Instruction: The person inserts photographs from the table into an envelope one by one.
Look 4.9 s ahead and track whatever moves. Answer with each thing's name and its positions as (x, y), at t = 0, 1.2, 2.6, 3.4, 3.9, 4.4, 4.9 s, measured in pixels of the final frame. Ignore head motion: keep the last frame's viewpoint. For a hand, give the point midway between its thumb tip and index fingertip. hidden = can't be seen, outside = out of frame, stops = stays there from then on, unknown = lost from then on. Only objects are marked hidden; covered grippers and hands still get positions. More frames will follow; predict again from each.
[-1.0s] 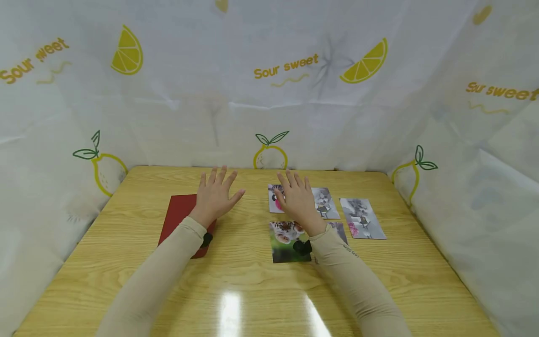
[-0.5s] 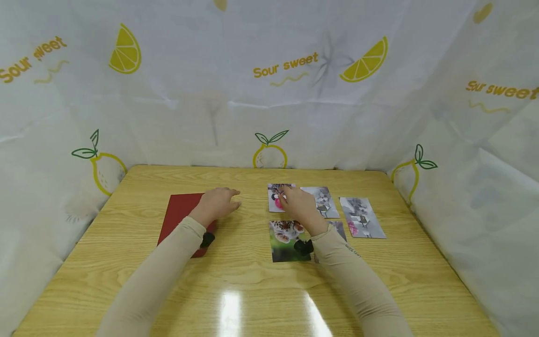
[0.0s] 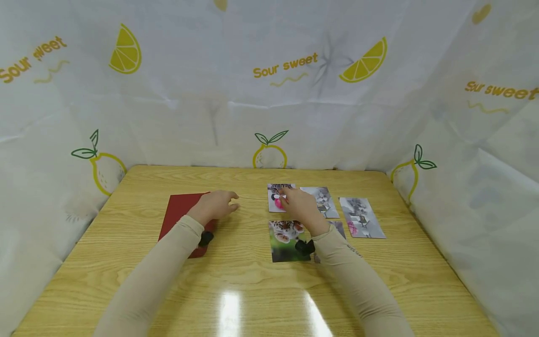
red envelope: (179, 215) (179, 215) (186, 226) (194, 225) (212, 221) (225, 218) (234, 219)
left hand: (244, 203) (195, 193) (191, 223) (199, 222) (216, 217) (229, 215) (238, 215)
right hand: (285, 198) (358, 190) (363, 215) stops

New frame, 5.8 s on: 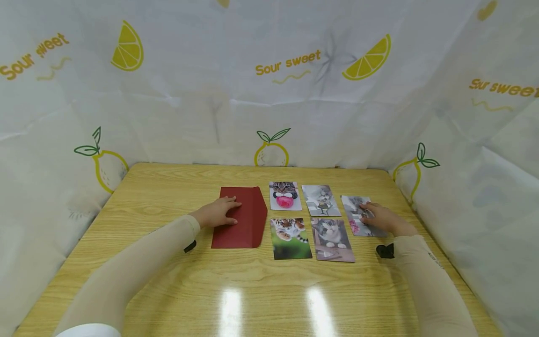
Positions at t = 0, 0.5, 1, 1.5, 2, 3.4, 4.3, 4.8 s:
pale gray photo with pink corner: (362, 215) (362, 215) (362, 215) (361, 216) (361, 216) (351, 187) (295, 189) (274, 208)
right hand: (367, 213) (371, 203) (373, 197) (368, 202) (369, 202) (376, 169) (322, 176) (298, 191)

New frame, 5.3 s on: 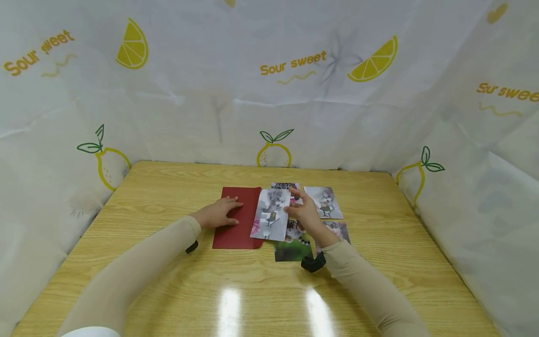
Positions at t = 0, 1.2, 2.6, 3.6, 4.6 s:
pale gray photo with pink corner: (271, 214) (267, 220) (264, 221) (259, 220) (255, 219)
right hand: (293, 198) (287, 203) (282, 210) (275, 208) (265, 208)

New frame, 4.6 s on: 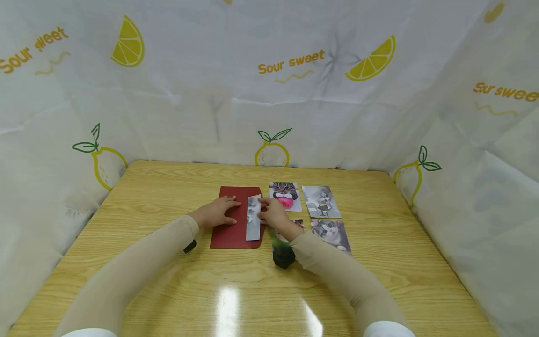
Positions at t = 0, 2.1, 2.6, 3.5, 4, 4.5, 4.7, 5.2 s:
right hand: (263, 207) (255, 212) (255, 213) (270, 191) (320, 189) (350, 210) (352, 217) (349, 226)

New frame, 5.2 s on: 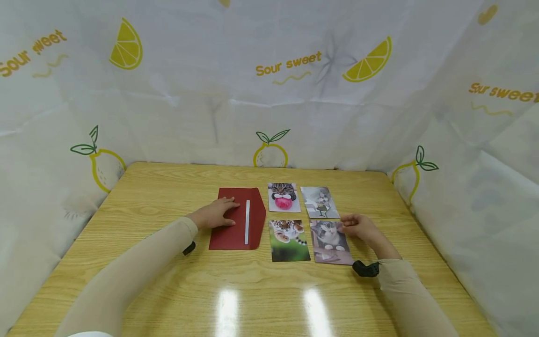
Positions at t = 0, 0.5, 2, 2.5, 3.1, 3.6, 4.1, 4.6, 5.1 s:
gray and white kitten photo: (331, 242) (330, 241) (330, 233) (309, 208) (279, 209) (269, 215) stops
right hand: (347, 226) (347, 231) (347, 217) (332, 199) (302, 199) (289, 203) (286, 205) stops

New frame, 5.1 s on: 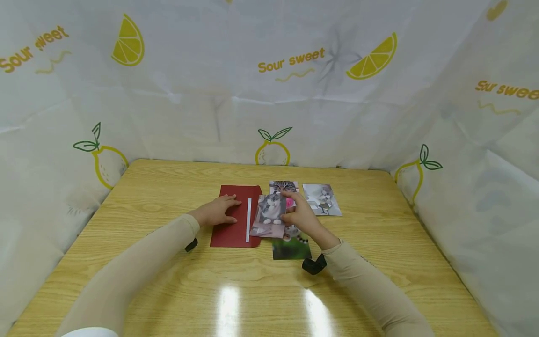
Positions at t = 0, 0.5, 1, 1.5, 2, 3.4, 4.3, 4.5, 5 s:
gray and white kitten photo: (269, 215) (268, 217) (266, 220) (263, 221) (260, 221) (257, 220) stops
right hand: (287, 205) (285, 206) (282, 209) (279, 210) (273, 211) (270, 211) (263, 208) stops

